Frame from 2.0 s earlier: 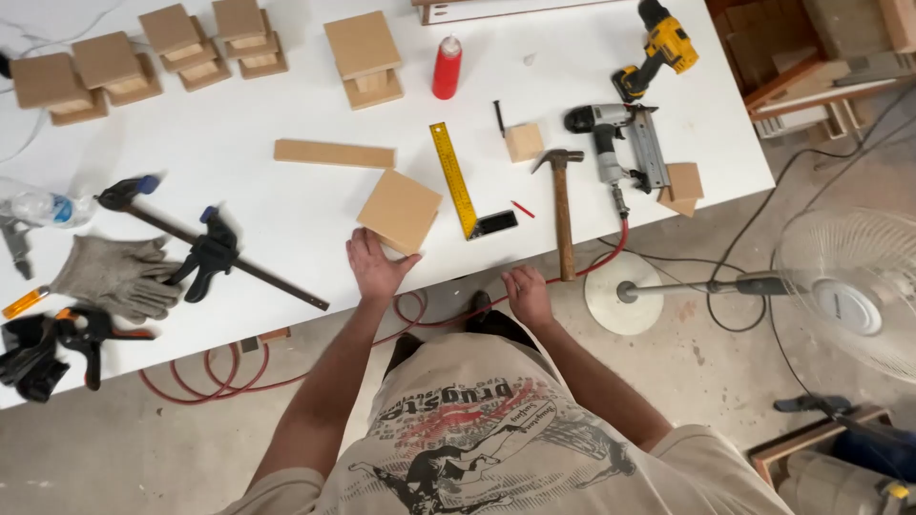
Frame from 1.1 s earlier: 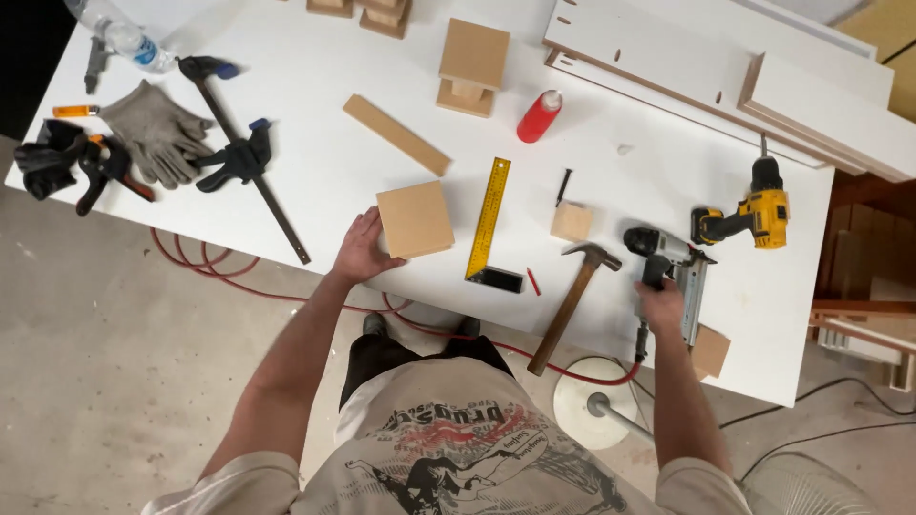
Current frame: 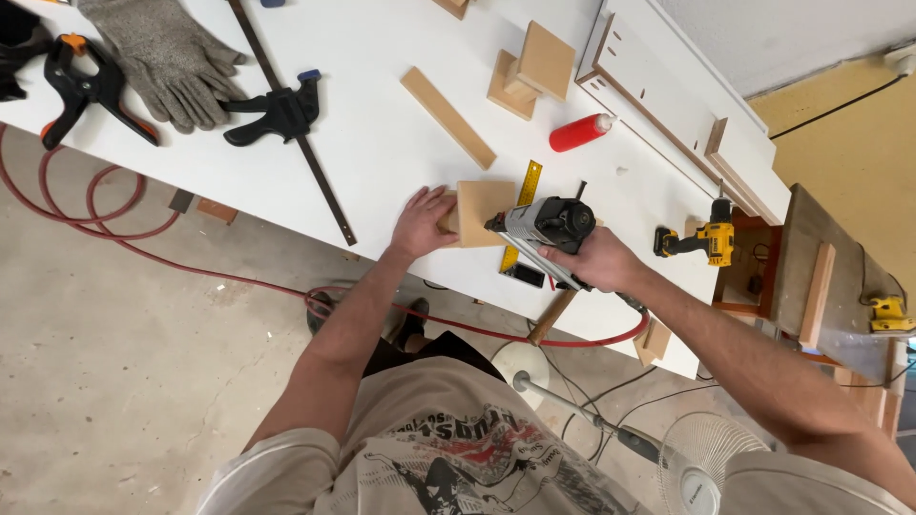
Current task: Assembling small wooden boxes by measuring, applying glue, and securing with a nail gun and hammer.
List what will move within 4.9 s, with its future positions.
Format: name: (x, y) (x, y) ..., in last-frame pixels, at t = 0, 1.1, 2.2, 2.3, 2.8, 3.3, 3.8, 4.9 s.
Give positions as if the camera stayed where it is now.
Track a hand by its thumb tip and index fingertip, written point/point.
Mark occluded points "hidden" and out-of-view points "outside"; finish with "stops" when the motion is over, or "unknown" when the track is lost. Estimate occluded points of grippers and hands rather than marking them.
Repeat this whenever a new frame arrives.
wooden block stand with square MDF plates: (479, 213) (479, 215) (480, 218) (480, 219) (478, 219) (477, 219) (479, 220) (479, 240)
gray pneumatic nail gun: (551, 237) (539, 227) (579, 231) (568, 222) (549, 207) (546, 205) (546, 202) (562, 224)
left hand: (459, 240)/(457, 200) (460, 239)/(457, 199) (467, 241)/(463, 202) (466, 241)/(463, 201) (471, 244)/(468, 199) (470, 243)/(467, 200) (472, 243)/(464, 199) (460, 254)/(483, 217)
right hand: (535, 248)/(554, 247) (524, 242)/(551, 247) (565, 251)/(592, 278) (555, 241)/(584, 268) (538, 224)/(568, 247) (533, 213)/(563, 234) (530, 216)/(552, 221) (545, 236)/(576, 259)

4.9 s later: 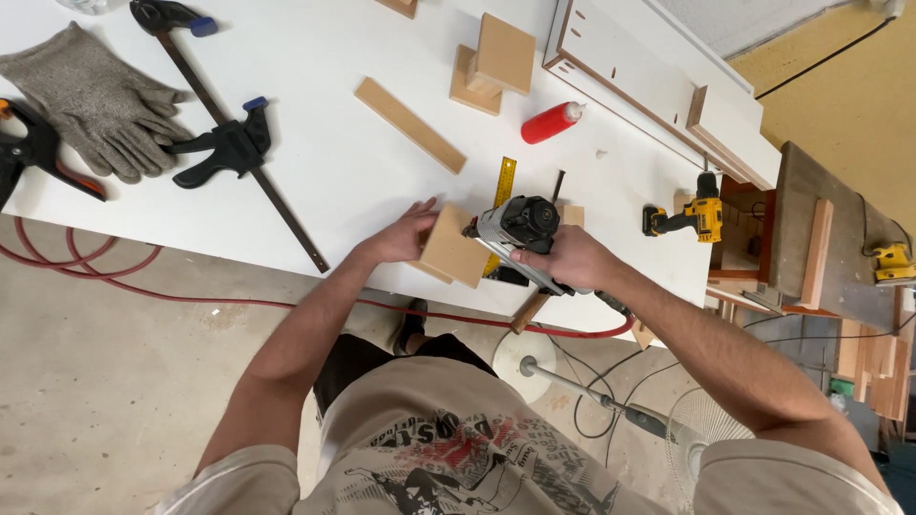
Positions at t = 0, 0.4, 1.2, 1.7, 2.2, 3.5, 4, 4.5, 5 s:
wooden block stand with square MDF plates: (452, 248) (449, 244) (455, 242) (450, 249) (446, 251) (453, 225) (439, 222) (445, 222) (431, 218)
gray pneumatic nail gun: (521, 237) (516, 235) (539, 247) (521, 240) (518, 245) (632, 265) (625, 263) stops
claw hammer with wooden handle: (532, 306) (532, 306) (532, 306) (532, 306) (532, 306) (532, 306) (639, 285) (666, 312) (516, 258)
left hand: (434, 264)/(453, 222) (437, 262)/(450, 223) (450, 268)/(438, 224) (436, 266)/(458, 215) (431, 266)/(453, 220) (451, 250)/(450, 201) (432, 246)/(442, 222) (432, 214)/(443, 211) (413, 238)/(416, 207)
right hand: (511, 244)/(546, 264) (503, 239)/(538, 262) (531, 261)/(545, 266) (512, 255)/(540, 278) (503, 251)/(526, 257) (621, 266)/(636, 274) (565, 257)/(571, 278) (563, 278)/(554, 277) (470, 252)/(473, 250)

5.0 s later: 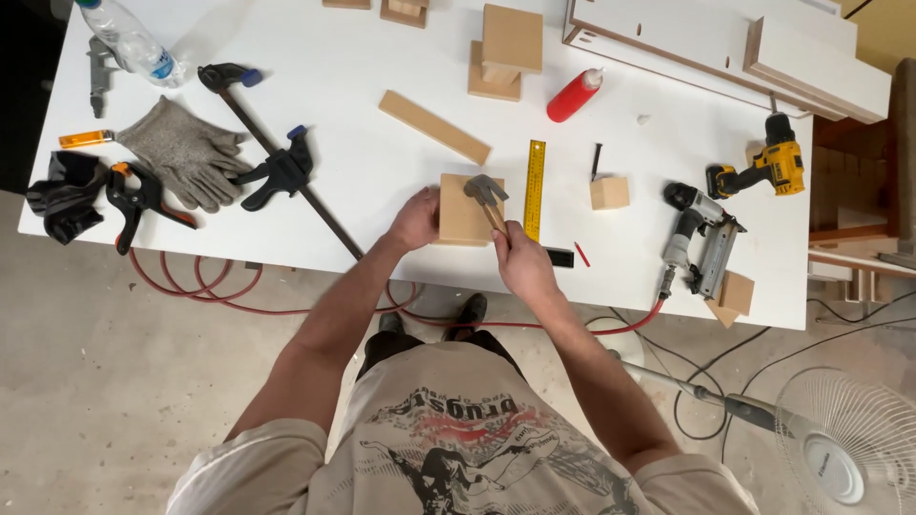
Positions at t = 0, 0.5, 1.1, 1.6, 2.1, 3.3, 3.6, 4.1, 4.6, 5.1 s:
claw hammer with wooden handle: (495, 217) (490, 220) (504, 222) (494, 225) (493, 237) (500, 235) (523, 217) (621, 287) (636, 265) (637, 271)
left hand: (453, 231)/(454, 202) (453, 231)/(455, 203) (454, 229)/(453, 204) (451, 231)/(451, 205) (455, 229)/(456, 202) (450, 230)/(454, 197) (453, 230)/(458, 196) (482, 246)/(471, 197) (497, 261)/(519, 247) (462, 240)/(446, 185)
right hand: (497, 234)/(503, 233) (491, 235)/(499, 230) (503, 238)/(508, 231) (496, 245)/(499, 236) (495, 254)/(500, 247) (502, 254)/(506, 249) (521, 231)/(526, 230) (614, 280)/(625, 281) (631, 269)/(643, 270) (607, 259)/(617, 252)

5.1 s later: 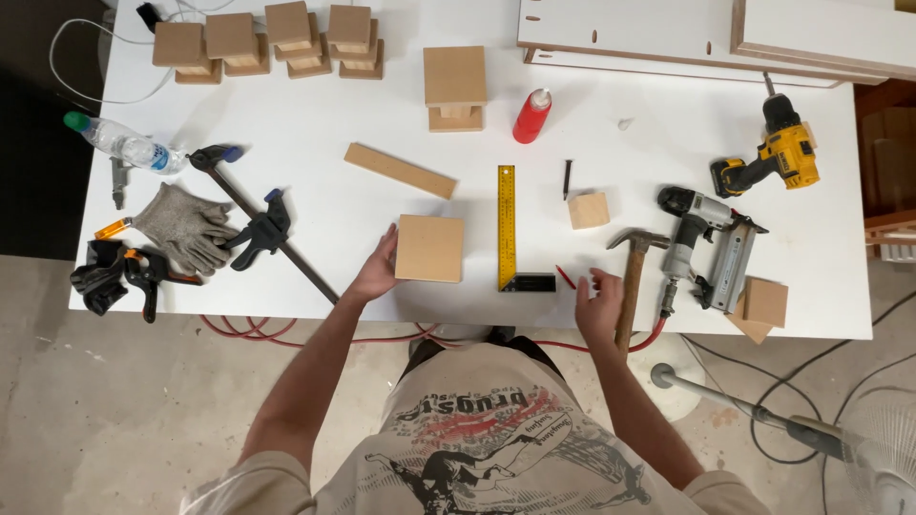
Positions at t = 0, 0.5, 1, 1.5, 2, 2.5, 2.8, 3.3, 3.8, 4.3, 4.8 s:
wooden block stand with square MDF plates: (429, 249) (438, 260) (422, 271) (419, 256) (425, 259) (425, 268) (432, 267) (432, 267) (432, 267) (432, 267) (432, 285)
black cloth rag: (99, 276) (99, 276) (99, 276) (99, 276) (99, 276) (99, 276) (106, 256) (110, 357) (282, 387) (414, 437) (447, 313)
left hand: (422, 279)/(404, 227) (440, 269)/(434, 247) (416, 274)/(411, 260) (408, 258)/(402, 260) (415, 276)/(454, 294) (181, 306)/(186, 307) (127, 266)/(105, 251) (102, 342)/(106, 335) (249, 328)/(249, 333) (402, 305)/(407, 296) (457, 281)/(449, 246)
right hand: (583, 281)/(592, 272) (489, 282)/(473, 290) (457, 297)/(449, 308) (452, 293)/(469, 276) (433, 301)/(429, 226) (422, 313)/(420, 241) (363, 305)/(358, 302) (159, 376)/(172, 325) (333, 426)/(344, 426) (412, 410)/(419, 408) (458, 304)/(463, 292)

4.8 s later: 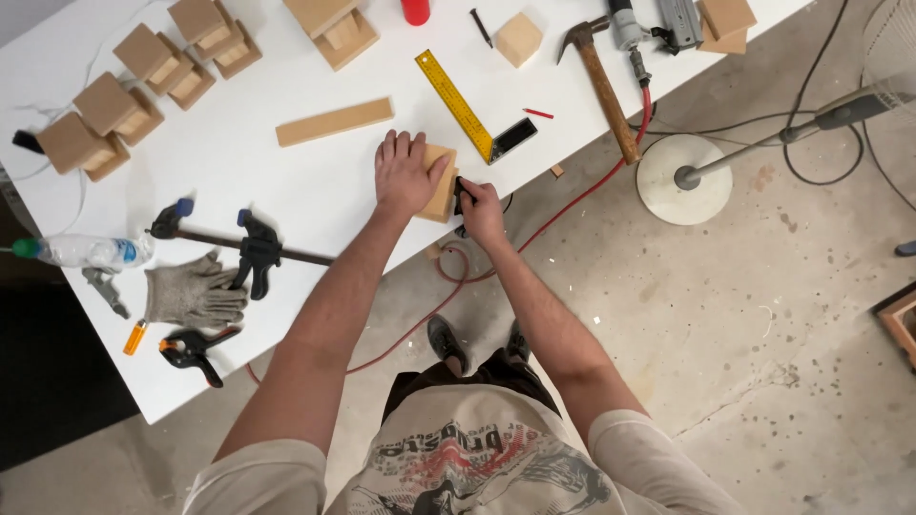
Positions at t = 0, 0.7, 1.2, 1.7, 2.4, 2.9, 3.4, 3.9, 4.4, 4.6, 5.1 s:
wooden block stand with square MDF plates: (431, 180) (426, 178) (425, 175) (422, 186) (422, 186) (431, 189) (428, 187) (427, 188) (417, 181) (409, 185) (409, 185)
black cloth rag: (462, 205) (449, 230) (482, 263) (501, 303) (499, 310) (485, 252) (454, 199) (440, 218) (485, 284) (516, 321) (496, 340)
left hand: (448, 157)/(422, 138) (443, 155)/(420, 141) (431, 140)/(399, 142) (471, 298)/(490, 270) (482, 298)/(483, 268) (444, 172)/(446, 147) (439, 164)/(428, 145) (437, 162)/(425, 145) (407, 148)/(382, 138) (459, 249)/(467, 228) (468, 269)/(469, 291)
right hand: (466, 192)/(464, 179) (443, 203)/(437, 192) (474, 242)/(464, 232) (505, 281)/(490, 275) (486, 288)/(489, 266) (477, 223)/(477, 216) (448, 185)/(445, 179) (437, 220)/(431, 209) (485, 253)/(478, 235) (504, 264)/(506, 249) (521, 265)/(515, 278)

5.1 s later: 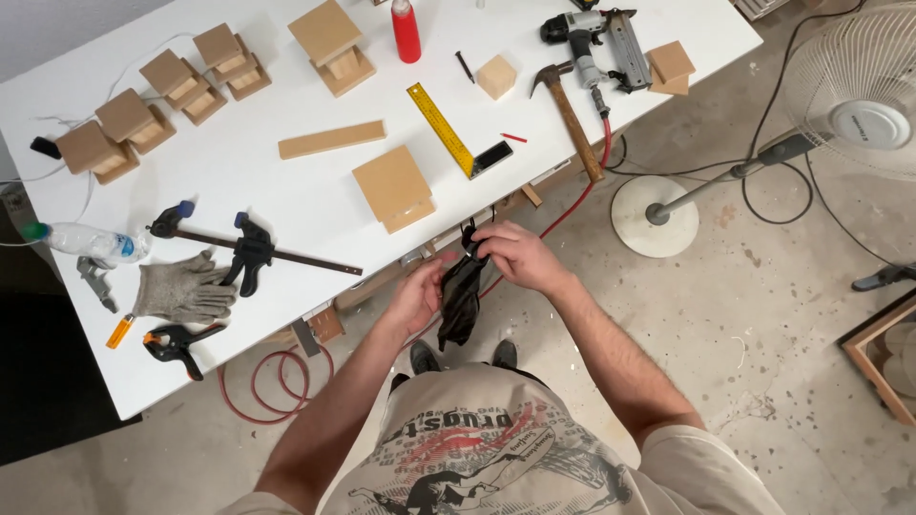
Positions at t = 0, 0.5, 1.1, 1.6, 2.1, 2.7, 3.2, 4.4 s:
black cloth rag: (459, 290) (466, 244) (450, 282) (450, 240) (425, 203) (437, 235) (477, 278) (449, 235)
left hand: (443, 252)/(443, 272) (450, 244)/(448, 243) (435, 218)/(430, 231) (411, 179)/(392, 167) (408, 175)/(395, 165) (403, 165)/(387, 159) (485, 297)/(474, 274) (412, 175)/(406, 160)
right hand: (489, 246)/(483, 257) (501, 236)/(485, 239) (453, 264)/(454, 252) (442, 208)/(446, 200) (414, 199)/(410, 192) (435, 228)/(432, 223) (491, 236)/(483, 229) (450, 205)/(450, 197)

